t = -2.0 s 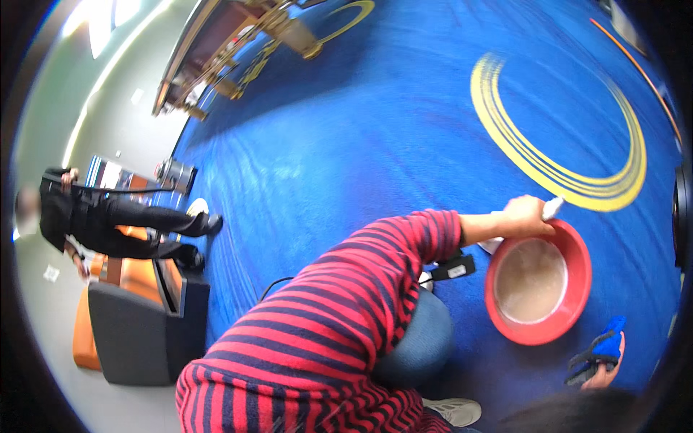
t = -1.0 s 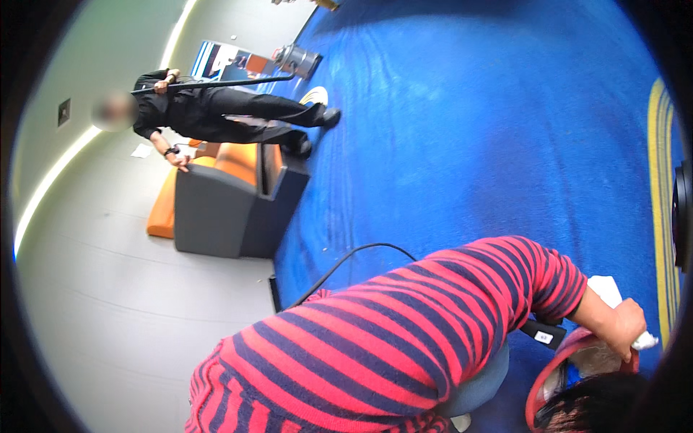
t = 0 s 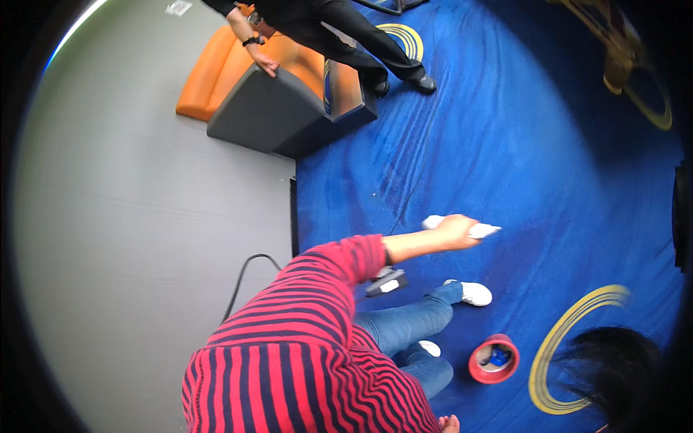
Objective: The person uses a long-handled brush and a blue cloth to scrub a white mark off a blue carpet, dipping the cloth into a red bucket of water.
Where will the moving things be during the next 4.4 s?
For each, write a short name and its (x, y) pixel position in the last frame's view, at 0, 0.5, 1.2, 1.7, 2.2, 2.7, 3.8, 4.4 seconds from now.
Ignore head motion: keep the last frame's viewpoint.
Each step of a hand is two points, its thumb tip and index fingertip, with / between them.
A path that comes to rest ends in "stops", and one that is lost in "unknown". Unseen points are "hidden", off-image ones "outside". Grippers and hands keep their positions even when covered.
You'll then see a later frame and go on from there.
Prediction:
white cloth: (460, 227) (349, 309) (310, 274) (299, 259) (301, 249) (328, 284) (469, 410) outside
left hand: (478, 240)/(476, 233) (355, 304)/(352, 295) (306, 263)/(290, 248) (290, 244)/(275, 233) (294, 237)/(282, 227) (326, 270)/(324, 269) (489, 405)/(486, 399) outside
right hand: (453, 419)/(452, 417) (487, 425)/(488, 423) (490, 390)/(492, 385) (484, 395)/(487, 390) (486, 393)/(487, 390) outside outside outside

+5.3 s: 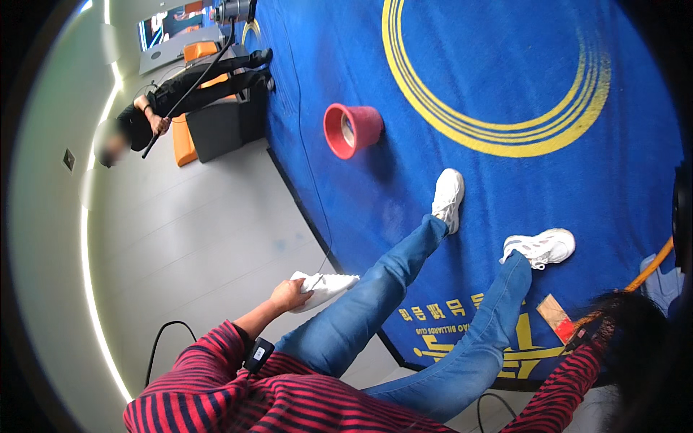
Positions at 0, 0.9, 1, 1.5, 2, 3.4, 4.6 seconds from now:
white cloth: (321, 288) (295, 244) (282, 236) (218, 196) (185, 233) (142, 304) (240, 296)
long-handled wooden brush: (650, 271) (661, 188) (649, 124) hidden (320, 53) (306, 294) (282, 298)
left hand: (312, 294)/(304, 288) (290, 245)/(294, 237) (276, 235)/(282, 226) (214, 196)/(219, 187) (175, 228)/(183, 224) (142, 323)/(145, 325) (234, 284)/(236, 287)
right hand: (613, 298)/(618, 306) (497, 409)/(502, 412) (473, 415)/(476, 421) (303, 316)/(327, 354) (161, 137)/(153, 127) (237, 197)/(245, 184) (277, 54)/(295, 49)

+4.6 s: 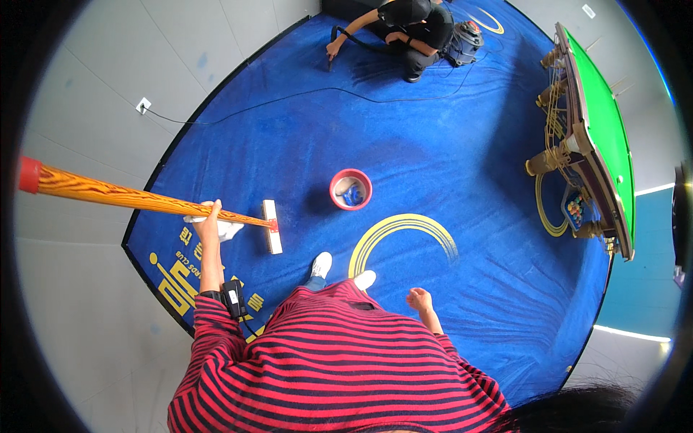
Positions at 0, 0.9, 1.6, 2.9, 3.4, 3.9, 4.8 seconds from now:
white cloth: (220, 227) (229, 230) (227, 225) (238, 226) (225, 244) (209, 261) (219, 245)
long-handled wooden brush: (195, 210) (199, 210) (195, 211) (214, 224) (213, 240) (229, 253) (215, 240)
left hand: (218, 201)/(215, 204) (226, 205)/(223, 207) (215, 202)/(215, 208) (201, 217)/(205, 223) (173, 235)/(178, 243) (157, 240)/(163, 254) (168, 234)/(175, 246)
right hand: (410, 290)/(409, 290) (412, 293)/(410, 293) (405, 269)/(404, 270) (402, 214)/(402, 219) (373, 215)/(374, 218) (364, 212)/(370, 214) (370, 212)/(370, 209)

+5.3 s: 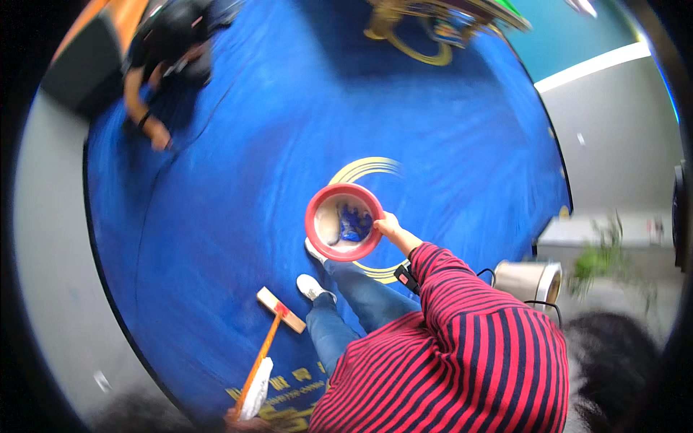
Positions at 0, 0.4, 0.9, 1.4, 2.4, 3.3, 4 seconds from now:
red plastic bucket: (344, 222) (429, 237) (466, 285) (469, 305) (521, 258) (562, 175) (581, 102)
blue cloth with black trim: (353, 222) (436, 246) (469, 295) (468, 307) (522, 255) (564, 172) (581, 102)
white cloth: (257, 390) (229, 359) (284, 253) (437, 117) (522, 96) (552, 82) (572, 88)
long-handled wooden brush: (252, 373) (230, 351) (274, 240) (435, 94) (524, 80) (553, 69) (569, 73)
left hand: (219, 386)/(227, 390) (197, 336)/(203, 341) (261, 200)/(261, 207) (437, 70)/(435, 78) (526, 66)/(525, 69) (553, 70)/(552, 71) (573, 84)/(569, 82)
right hand: (374, 225)/(372, 218) (436, 261)/(436, 255) (460, 310)/(460, 308) (458, 322)/(456, 322) (514, 269)/(513, 271) (562, 186)/(562, 188) (582, 116)/(581, 114)

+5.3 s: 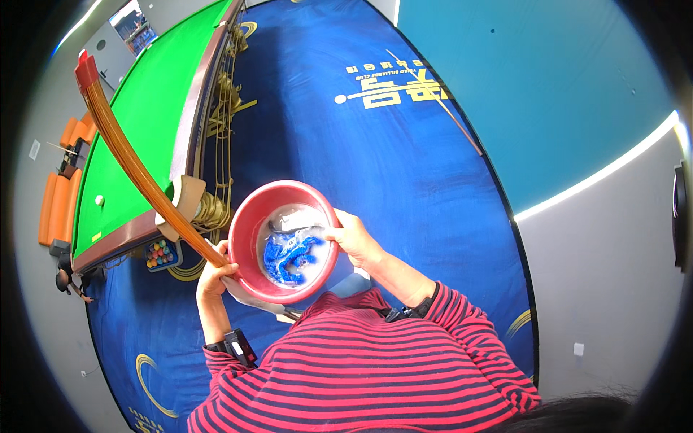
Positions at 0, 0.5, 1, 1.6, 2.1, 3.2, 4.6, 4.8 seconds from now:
red plastic bucket: (284, 241) (287, 161) (308, 96) (329, 22) (319, 0) outside (346, 40) (357, 52)
blue cloth with black trim: (289, 255) (288, 180) (309, 113) (333, 32) (322, 8) (320, 4) (344, 44) (354, 56)
white cloth: (249, 297) (223, 209) (325, 156) (299, 30) (297, 3) outside (334, 17) (336, 25)
long-handled wooden brush: (195, 238) (204, 186) (240, 104) (293, 13) outside outside (329, 4) (337, 13)
left hand: (235, 266)/(234, 240) (235, 206)/(227, 189) (255, 130)/(244, 127) (306, 28)/(291, 33) (306, 3)/(291, 8) outside (333, 13)/(325, 16) (331, 20)/(328, 20)
right hand: (321, 231)/(315, 215) (321, 143)/(307, 138) (337, 72)/(324, 72) (346, 14)/(335, 16) outside (331, 2)/(325, 5) (359, 43)/(357, 44) (368, 56)/(366, 56)

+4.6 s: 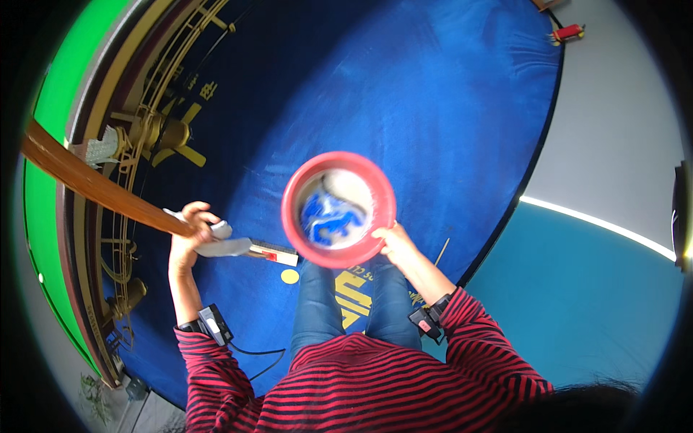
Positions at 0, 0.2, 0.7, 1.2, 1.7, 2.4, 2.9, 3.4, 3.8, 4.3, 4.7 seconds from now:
red plastic bucket: (338, 209) (411, 187) (438, 156) (440, 169) (453, 181) stops
blue cloth with black trim: (329, 218) (403, 191) (430, 159) (436, 169) (430, 171) (463, 189) (455, 190) (447, 178) (452, 178) (430, 191) (422, 189)
white cloth: (217, 240) (259, 223) (269, 146) (260, 129) (267, 166) (281, 178) (283, 181) (280, 184) (282, 186) (284, 188) (284, 191)
long-handled wooden brush: (168, 222) (233, 202) (293, 172) (264, 176) (285, 163) stops
left hand: (208, 233)/(206, 206) (245, 197)/(239, 193) (278, 90)/(269, 81) (273, 88)/(269, 85) (269, 143)/(257, 134) (281, 160)/(261, 151) (290, 173)/(275, 161) (282, 165)/(265, 156) (285, 165)/(270, 158) (288, 170)/(273, 162) (289, 173)/(276, 165)
right hand: (374, 233)/(371, 227) (433, 214)/(432, 206) (447, 180)/(450, 180) (454, 192)/(454, 192) (433, 179)/(439, 155) (459, 182)/(465, 171) (447, 192)/(455, 181) (451, 178)/(455, 166) (462, 173)/(462, 166) (428, 178)/(436, 171) (420, 177)/(428, 167)

